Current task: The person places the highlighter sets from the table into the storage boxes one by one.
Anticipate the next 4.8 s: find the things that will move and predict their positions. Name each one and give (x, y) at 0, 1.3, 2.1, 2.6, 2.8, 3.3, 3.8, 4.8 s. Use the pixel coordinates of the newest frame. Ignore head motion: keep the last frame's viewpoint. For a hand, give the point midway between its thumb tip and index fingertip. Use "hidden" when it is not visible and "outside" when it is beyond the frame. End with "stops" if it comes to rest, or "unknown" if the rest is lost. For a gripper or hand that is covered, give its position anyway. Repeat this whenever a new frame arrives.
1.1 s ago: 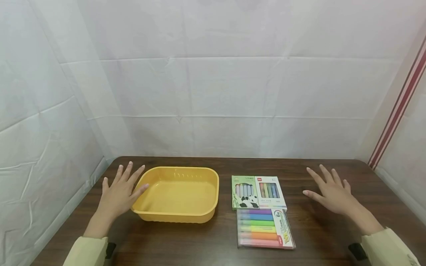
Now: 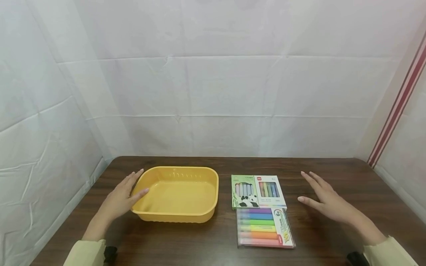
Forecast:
left hand: (146, 177) (145, 183) (145, 185) stops
right hand: (292, 181) (282, 197) (279, 207) (277, 211) (277, 213) (276, 217) (275, 220) (276, 224)

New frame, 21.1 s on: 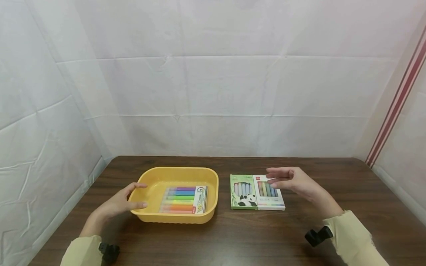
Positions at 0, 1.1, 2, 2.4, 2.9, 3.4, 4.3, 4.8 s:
right hand: (262, 175) (272, 182) (273, 189) (272, 191) (270, 194) (269, 197) stops

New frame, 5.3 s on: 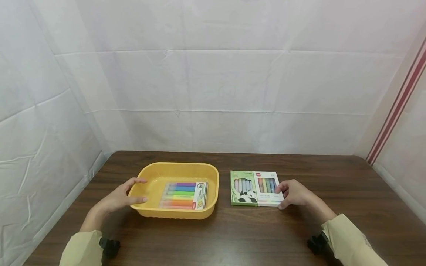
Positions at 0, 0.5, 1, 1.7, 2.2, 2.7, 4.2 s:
white box of pastel highlighters: (269, 188) (269, 188) (270, 187) (269, 186) (271, 183) (272, 181) (262, 175)
right hand: (271, 198) (271, 197) (271, 194) (271, 189) (272, 185) (273, 184) (264, 177)

